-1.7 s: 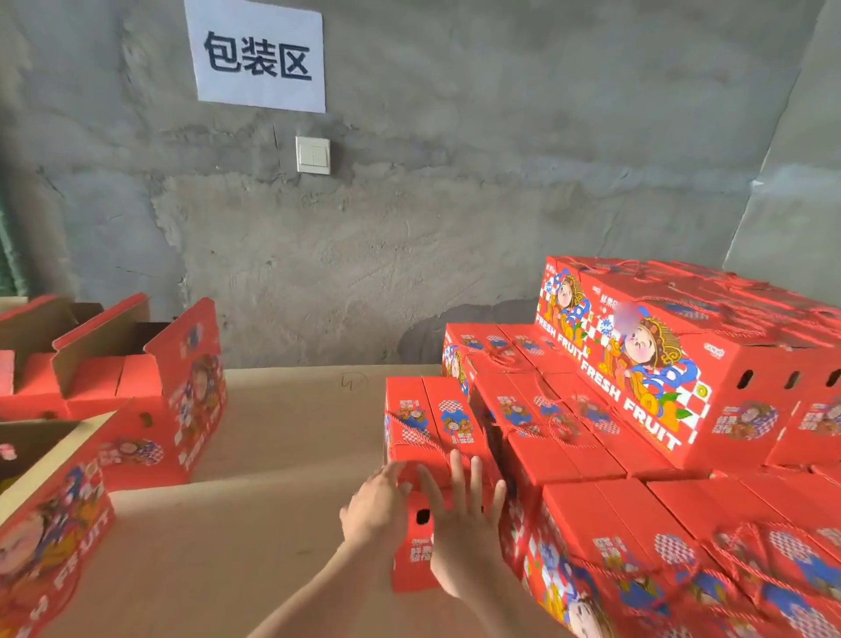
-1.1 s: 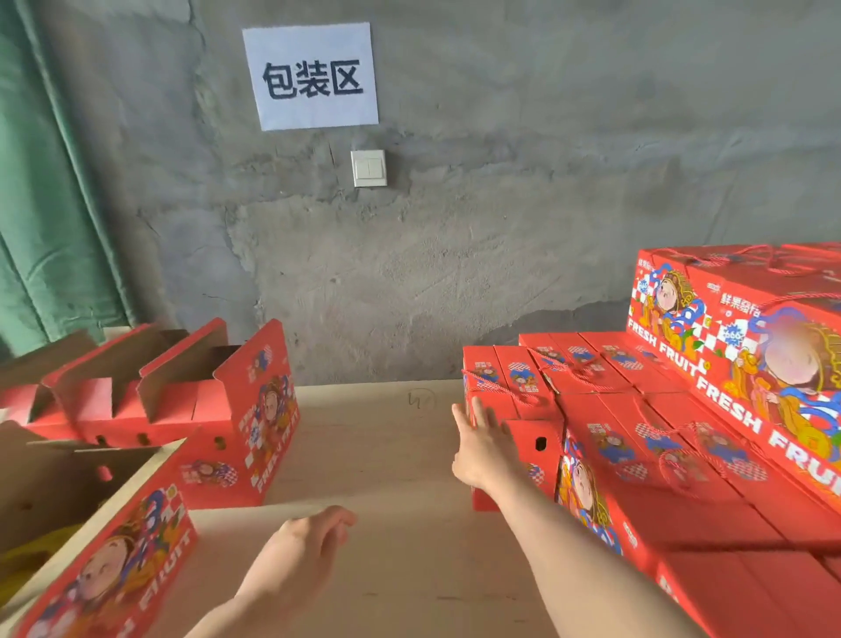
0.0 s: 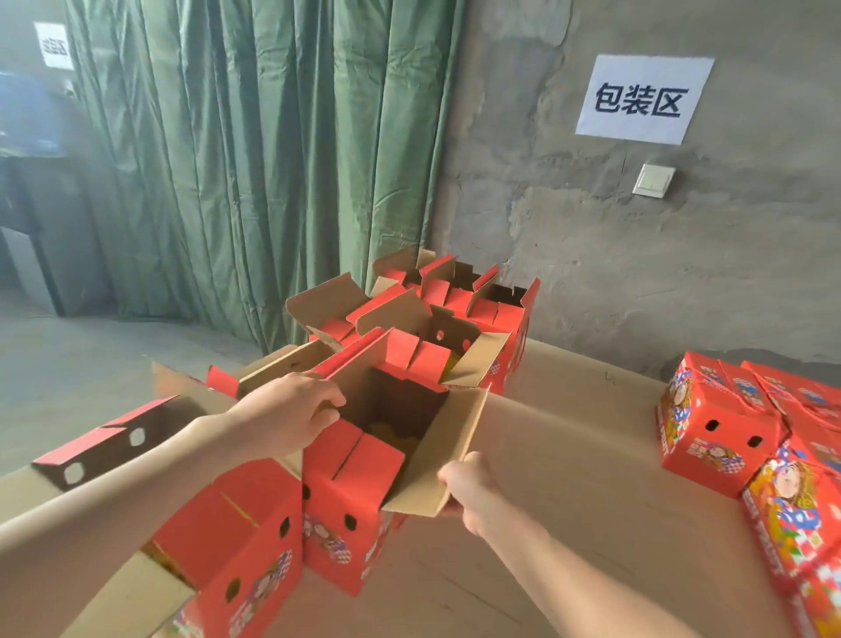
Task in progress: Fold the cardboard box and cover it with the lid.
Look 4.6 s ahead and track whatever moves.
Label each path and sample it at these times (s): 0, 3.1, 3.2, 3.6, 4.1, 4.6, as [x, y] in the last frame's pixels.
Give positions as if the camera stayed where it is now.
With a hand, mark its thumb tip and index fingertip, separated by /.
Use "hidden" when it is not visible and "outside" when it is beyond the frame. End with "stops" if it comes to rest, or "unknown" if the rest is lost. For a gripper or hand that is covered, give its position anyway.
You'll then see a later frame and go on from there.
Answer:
red cardboard fruit box: [378, 463] outside outside outside outside outside
right hand: [446, 475]/[447, 465] outside outside outside outside outside/[775, 613]

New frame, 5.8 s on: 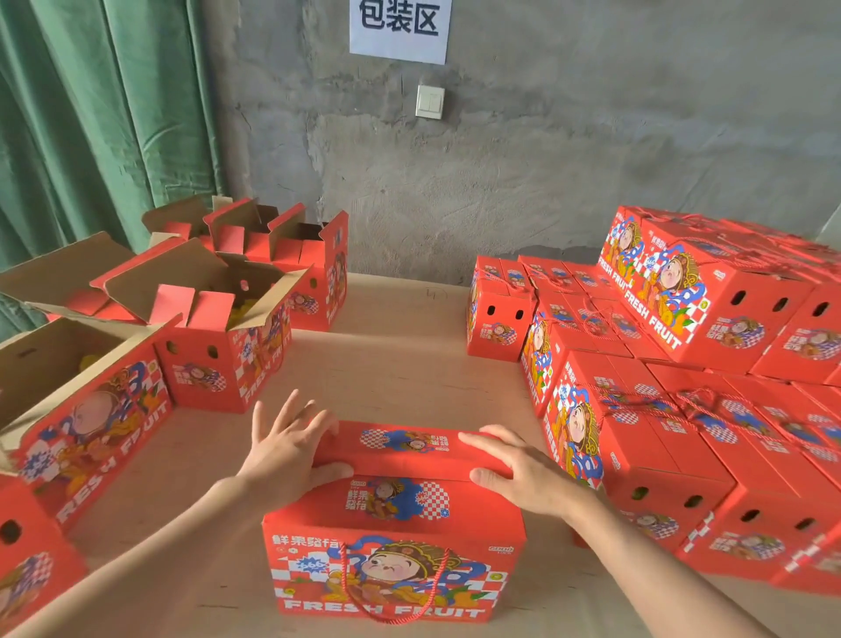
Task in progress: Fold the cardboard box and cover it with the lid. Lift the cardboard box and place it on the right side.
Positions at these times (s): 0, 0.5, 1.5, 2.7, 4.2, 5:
red cardboard fruit box: [394, 520] [394, 519] [395, 520] [394, 521] [436, 516] [440, 516]
left hand: [357, 470]/[334, 434] [356, 462]/[353, 410] [406, 469]/[380, 418] [372, 447]/[380, 407] [437, 445]/[452, 429] [374, 530]/[362, 532]
right hand: [466, 472]/[454, 434] [467, 465]/[452, 433] [468, 467]/[454, 435] [434, 448]/[429, 418] [454, 519]/[485, 469] [473, 480]/[477, 483]

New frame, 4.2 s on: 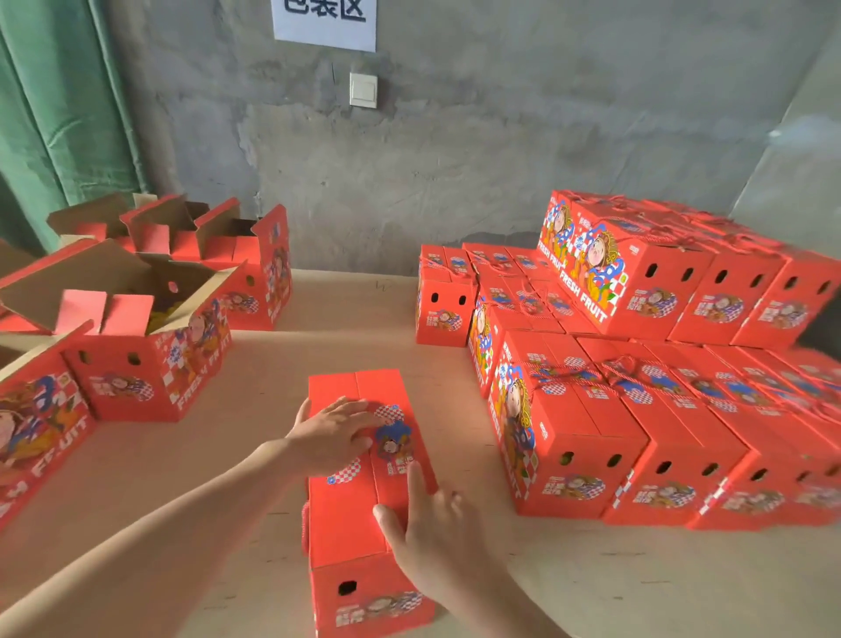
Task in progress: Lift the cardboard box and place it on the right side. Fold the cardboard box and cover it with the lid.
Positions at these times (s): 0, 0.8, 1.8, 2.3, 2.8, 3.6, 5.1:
red cardboard fruit box: [368, 500] [374, 499] [367, 515] [356, 469] [378, 473] [448, 460] [468, 338]
left hand: [370, 431]/[387, 414] [310, 522]/[293, 525] [313, 431]/[324, 432] [281, 369]/[300, 380] [339, 406]/[340, 376] [420, 469]/[422, 434] [310, 402]/[320, 410]
right hand: [380, 500]/[414, 449] [404, 461]/[406, 463] [353, 354]/[346, 357] [330, 237]/[322, 244] [374, 259]/[368, 268] [429, 479]/[430, 418] [426, 353]/[427, 324]

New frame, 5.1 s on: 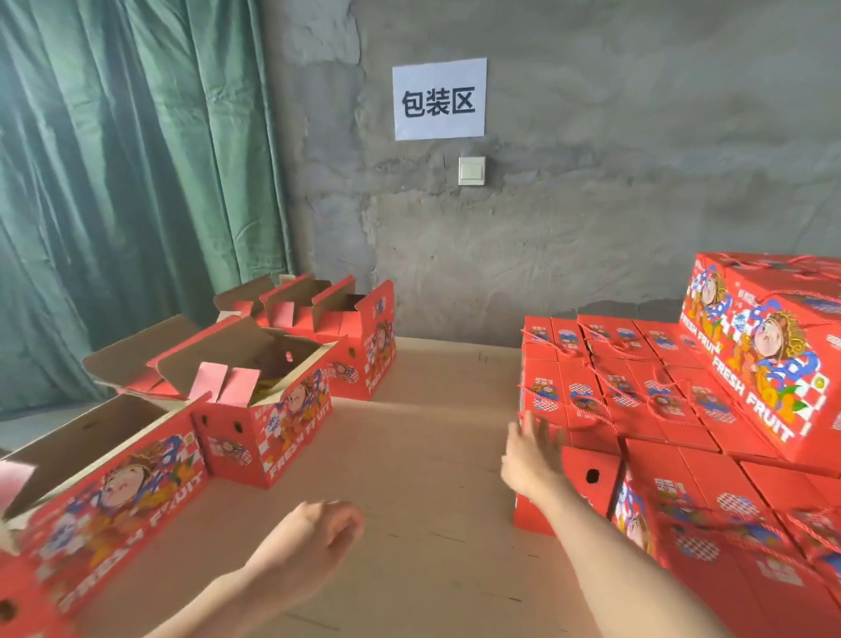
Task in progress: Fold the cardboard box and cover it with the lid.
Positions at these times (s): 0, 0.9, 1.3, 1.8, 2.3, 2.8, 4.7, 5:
red cardboard fruit box: [26, 605] outside outside outside [351, 625] [368, 620] [346, 637] outside
left hand: [353, 518]/[365, 527] outside outside [58, 511]/[91, 497] [243, 479]/[266, 470] [262, 475]/[285, 445] [240, 536]/[261, 513] [224, 529]/[248, 508]
right hand: [511, 460]/[515, 421] outside/[9, 560] [25, 553]/[41, 563] [210, 531]/[226, 561] [438, 543]/[434, 572] [326, 484]/[341, 475] outside/[423, 637] [451, 616]/[448, 575]

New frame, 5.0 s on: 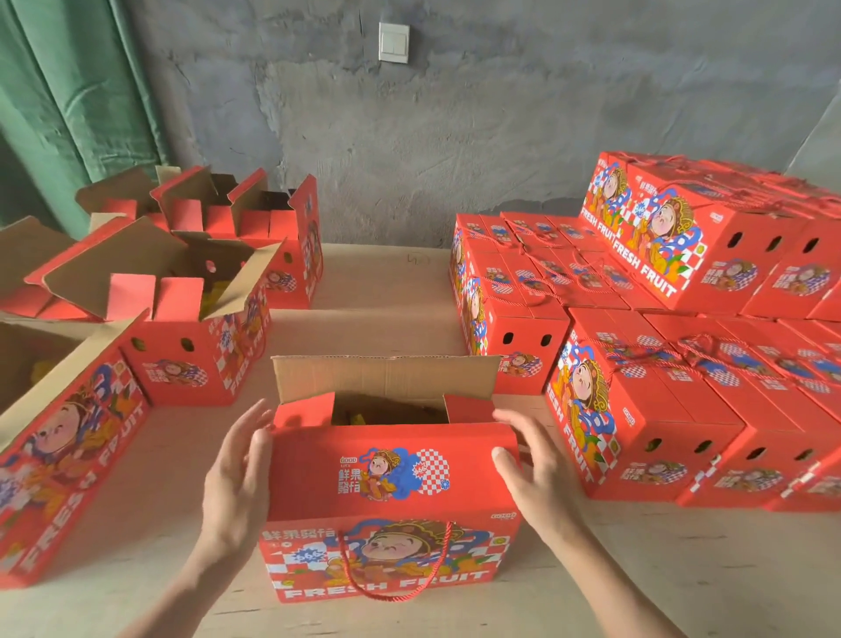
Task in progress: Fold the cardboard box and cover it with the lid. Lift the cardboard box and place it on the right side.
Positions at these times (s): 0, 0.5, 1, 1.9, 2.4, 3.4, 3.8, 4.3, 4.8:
red cardboard fruit box: [392, 493] [393, 491] [389, 495] [389, 498] [388, 495] [390, 492] [390, 488] [389, 475] [398, 475]
left hand: [269, 427]/[280, 407] [287, 438]/[284, 449] [289, 444]/[277, 422] [354, 464]/[313, 423] [358, 445]/[360, 382] [357, 432]/[366, 382] [383, 482]/[377, 472] [336, 390]/[320, 361] [330, 471]/[328, 507]
right hand: [497, 448]/[493, 419] [494, 432]/[492, 438] [484, 435]/[498, 409] [463, 436]/[455, 397] [464, 427]/[451, 397] [427, 453]/[402, 424] [436, 436]/[421, 401] [406, 481]/[437, 426] [431, 420]/[431, 420]

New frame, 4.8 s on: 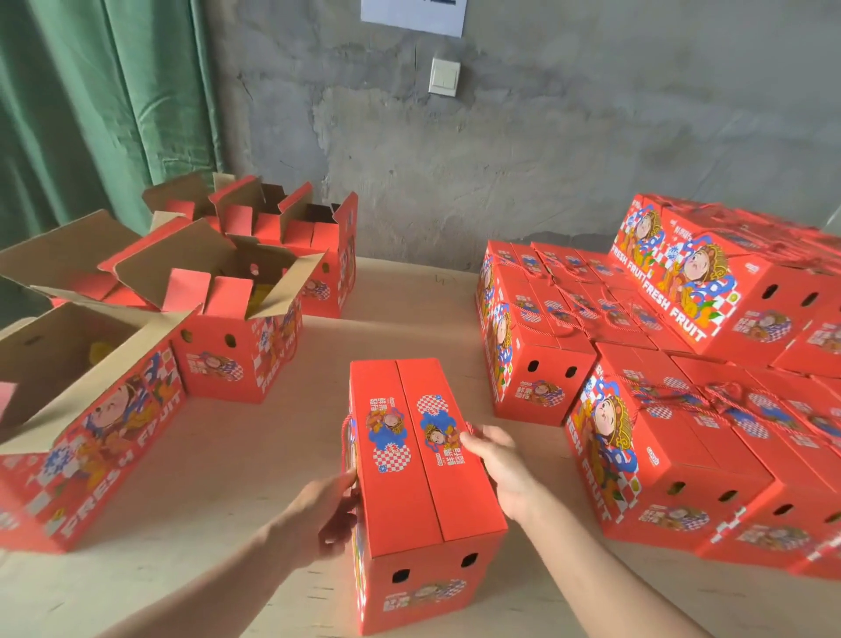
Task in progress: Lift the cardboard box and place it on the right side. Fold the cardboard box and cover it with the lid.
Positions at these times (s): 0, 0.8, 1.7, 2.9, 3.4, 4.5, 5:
red cardboard fruit box: [420, 487] [416, 501] [502, 433] [603, 444] [623, 448] [588, 423] [519, 378]
left hand: [355, 475]/[352, 509] [378, 366]/[373, 395] [451, 388]/[461, 365] [586, 478]/[547, 410] [588, 484]/[581, 428] [469, 459]/[472, 446] [168, 355]/[172, 307]
right hand: [458, 436]/[456, 436] [423, 341]/[418, 351] [530, 260]/[537, 278] [551, 410]/[544, 387] [595, 503]/[583, 434] [563, 402]/[551, 391] [308, 377]/[296, 360]

